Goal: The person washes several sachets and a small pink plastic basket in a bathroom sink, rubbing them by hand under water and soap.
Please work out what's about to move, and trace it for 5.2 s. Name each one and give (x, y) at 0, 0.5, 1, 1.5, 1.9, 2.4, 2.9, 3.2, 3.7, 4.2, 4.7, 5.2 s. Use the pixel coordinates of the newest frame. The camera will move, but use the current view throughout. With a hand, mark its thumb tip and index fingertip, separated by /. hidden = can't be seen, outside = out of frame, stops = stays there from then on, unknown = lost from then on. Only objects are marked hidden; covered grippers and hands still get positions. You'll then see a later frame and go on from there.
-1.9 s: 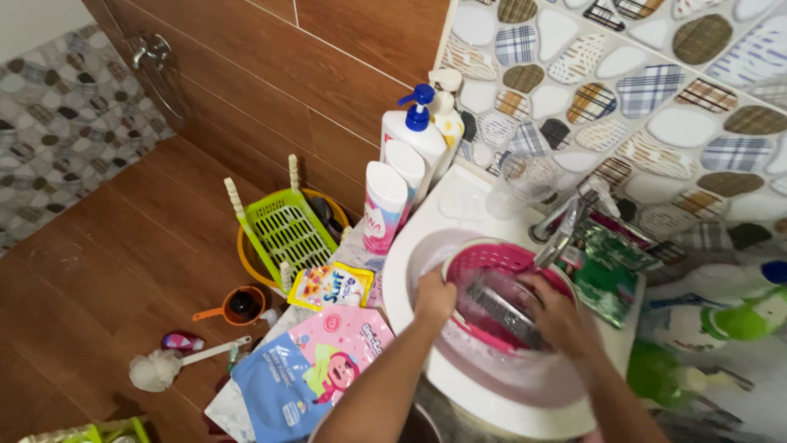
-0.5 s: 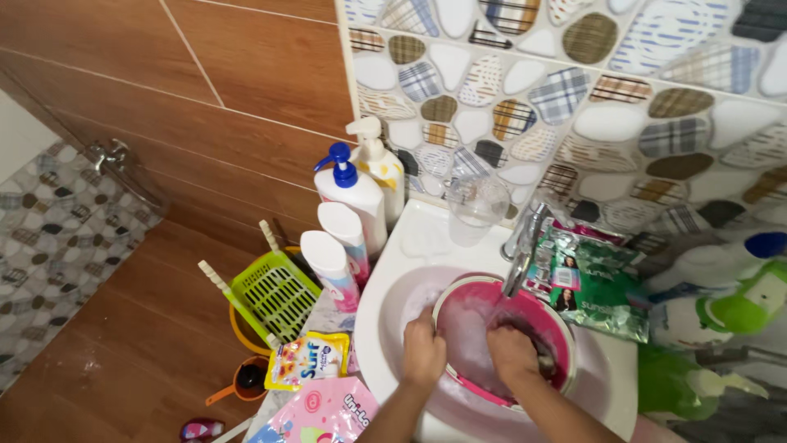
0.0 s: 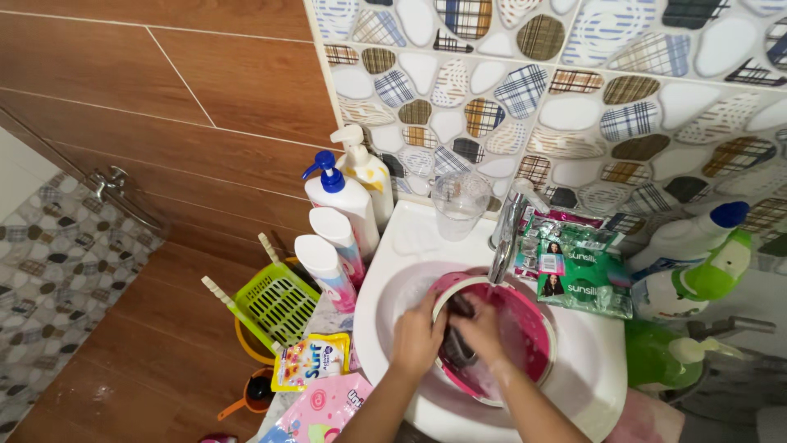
gray scrub brush: (459, 330) (495, 321) (483, 308) (441, 315) (455, 297) (456, 369) (492, 359) (459, 347) (482, 319) (443, 327) (451, 320) (452, 314)
chrome faucet handle: (519, 201) (536, 203) (518, 195) stops
left hand: (446, 308)/(442, 283) (556, 226)/(557, 218) (433, 313)/(429, 289) (426, 320)/(429, 294) (428, 318)/(431, 297) (431, 299)/(435, 293) (431, 312)/(434, 295) (427, 327)/(433, 302) (427, 335)/(432, 301) (425, 327)/(431, 301) (423, 289)/(429, 300) (428, 289)/(434, 303)
right hand: (452, 316)/(454, 300) (478, 307)/(484, 293) (470, 307)/(491, 286) (443, 311)/(454, 282) (439, 310)/(449, 282) (457, 389)/(442, 350) (477, 362)/(478, 335) (470, 333)/(467, 325) (467, 321)/(480, 308) (447, 321)/(456, 300) (437, 341)/(440, 314) (442, 335)/(448, 315)

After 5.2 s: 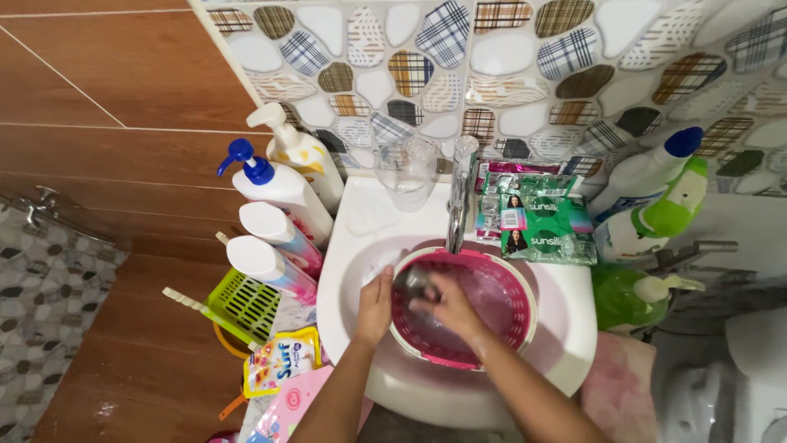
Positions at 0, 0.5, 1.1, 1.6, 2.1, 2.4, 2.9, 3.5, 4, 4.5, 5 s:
pink perforated plastic basket: (465, 308) (463, 298) (464, 297) (466, 298) (464, 302) (461, 298) (454, 299) (449, 304) (448, 306) (434, 323) (433, 312)
gray scrub brush: (418, 289) (415, 302) (416, 304) (451, 270) (418, 279) (419, 276) (432, 274) (408, 283) (454, 274) (489, 294) (500, 297)
left hand: (387, 269)/(398, 281) (389, 268)/(399, 283) (389, 268)/(400, 281) (396, 271)/(402, 272) (397, 281)/(396, 280) (389, 289)/(383, 278) (395, 302)/(384, 282) (390, 301)/(384, 295) (378, 310)/(377, 282) (381, 319)/(387, 280) (373, 304)/(384, 273)
right hand: (410, 312)/(415, 291) (410, 310)/(426, 299) (411, 312)/(423, 297) (430, 275)/(444, 268) (423, 283)/(437, 275) (421, 280)/(438, 269) (415, 281)/(426, 265) (412, 291)/(418, 270) (440, 282)/(459, 272) (470, 273)/(486, 263) (485, 293)/(506, 276)

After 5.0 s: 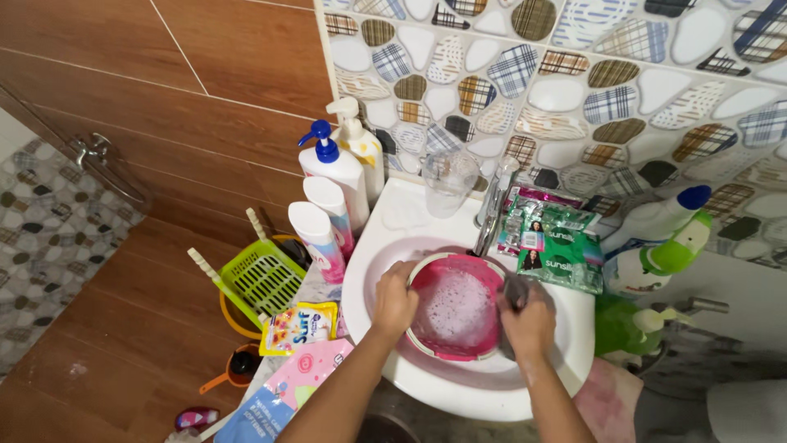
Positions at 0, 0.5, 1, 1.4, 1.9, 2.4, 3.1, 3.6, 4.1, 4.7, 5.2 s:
gray scrub brush: (513, 308) (519, 321) (426, 337) (426, 333) (515, 286) (526, 337) (455, 304) (466, 296) (464, 289) (425, 288) (445, 281)
left hand: (405, 289)/(419, 264) (400, 279)/(411, 256) (402, 280)/(406, 266) (399, 284)/(404, 272) (405, 275)/(412, 254) (413, 274)/(412, 255) (405, 284)/(408, 271) (422, 288)/(424, 264) (421, 290)/(428, 264) (413, 283)/(424, 266) (423, 261)/(436, 247)
right hand: (501, 301)/(521, 290) (518, 337)/(512, 308) (425, 359)/(430, 331) (425, 351)/(427, 321) (511, 303)/(526, 287) (531, 351)/(525, 320) (450, 317)/(459, 298) (458, 282)/(463, 285) (447, 285)/(454, 281) (429, 295)/(429, 274) (432, 302)/(425, 294)

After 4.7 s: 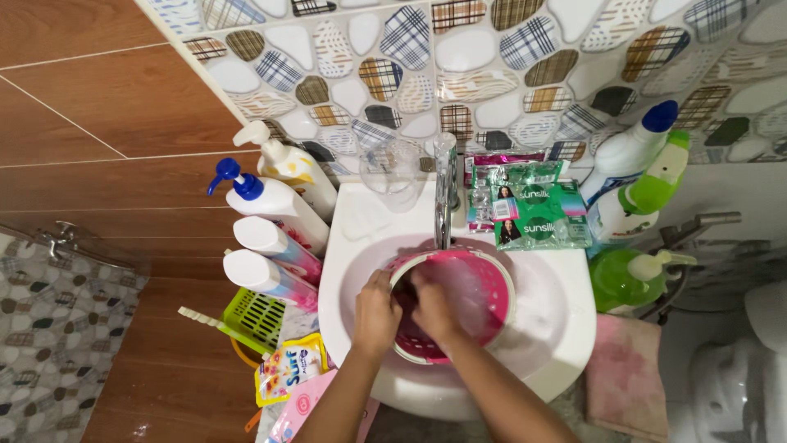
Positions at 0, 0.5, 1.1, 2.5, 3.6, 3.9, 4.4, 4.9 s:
gray scrub brush: (408, 292) (428, 277) (410, 267) (429, 317) hidden hidden (438, 306) (456, 318)
left hand: (385, 298)/(392, 276) (391, 270)/(401, 251) (394, 309)/(365, 296) (417, 252)/(419, 241) (403, 276)/(414, 260) (407, 272)/(417, 243) (408, 277)/(414, 246) (473, 366)/(461, 336)
right hand: (414, 298)/(409, 276) (420, 304)/(411, 297) (412, 281)/(413, 258) (433, 319)/(430, 317) (425, 299)/(427, 297) (417, 310)/(417, 298) (448, 306)/(440, 284) (477, 319)/(466, 299)

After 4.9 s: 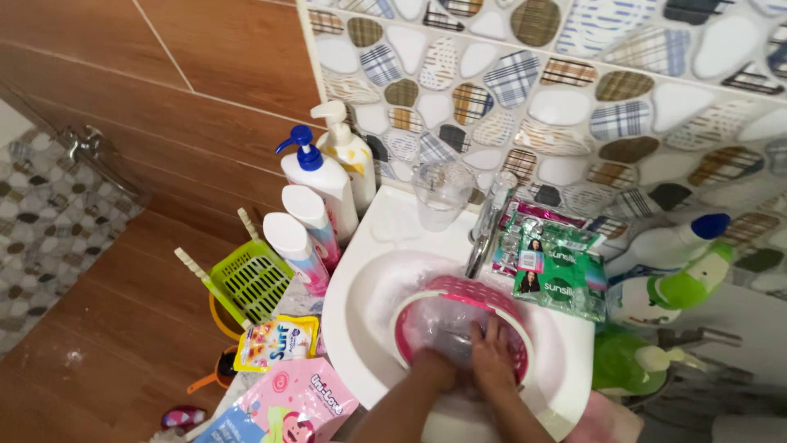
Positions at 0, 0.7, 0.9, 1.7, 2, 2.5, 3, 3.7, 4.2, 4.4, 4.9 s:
pink perforated plastic basket: (461, 332) (465, 327) (456, 324) (478, 348) (480, 348) (487, 351) (478, 344) (452, 348) (466, 348) (463, 344) (456, 341)
gray scrub brush: (457, 338) (448, 321) (451, 327) (559, 340) (557, 356) (559, 366) (550, 380) (504, 389) (520, 401) (497, 386) (511, 396)
left hand: (465, 388)/(458, 356) (446, 388)/(428, 358) (446, 392)/(433, 357) (487, 371)/(499, 346) (487, 317)/(483, 300) (495, 357)/(497, 314) (496, 361)/(497, 312) (470, 373)/(493, 328) (460, 358)/(470, 335) (467, 380)/(492, 337) (471, 320)/(471, 309)
right hand: (478, 346)/(473, 323) (463, 324)/(470, 314) (477, 310)/(475, 314) (601, 321)/(574, 310) (535, 331)/(582, 298) (530, 338)/(569, 323) (523, 345)/(549, 331) (495, 348)/(521, 325) (503, 359)/(532, 340) (492, 347)/(519, 326) (498, 351)/(527, 332)

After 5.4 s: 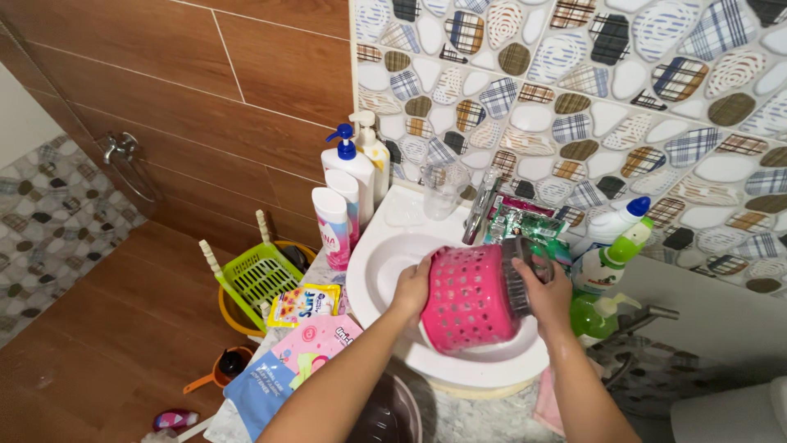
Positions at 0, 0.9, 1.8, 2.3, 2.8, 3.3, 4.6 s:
pink perforated plastic basket: (470, 297) (434, 305) (434, 295) (431, 291) (415, 262) (414, 264) (434, 281)
gray scrub brush: (519, 274) (493, 260) (458, 254) (496, 298) (485, 289) stops
left hand: (428, 260)/(437, 275) (405, 274)/(405, 278) (412, 256)/(406, 271) (415, 242)/(407, 257) (391, 211)/(393, 232) (389, 216)/(392, 237) (433, 250)/(423, 248)
right hand: (514, 263)/(528, 259) (477, 276)/(492, 266) (449, 290)/(464, 272) (483, 321)/(502, 290) (422, 308)/(428, 297) (432, 300)/(436, 293) (464, 293)/(459, 291)

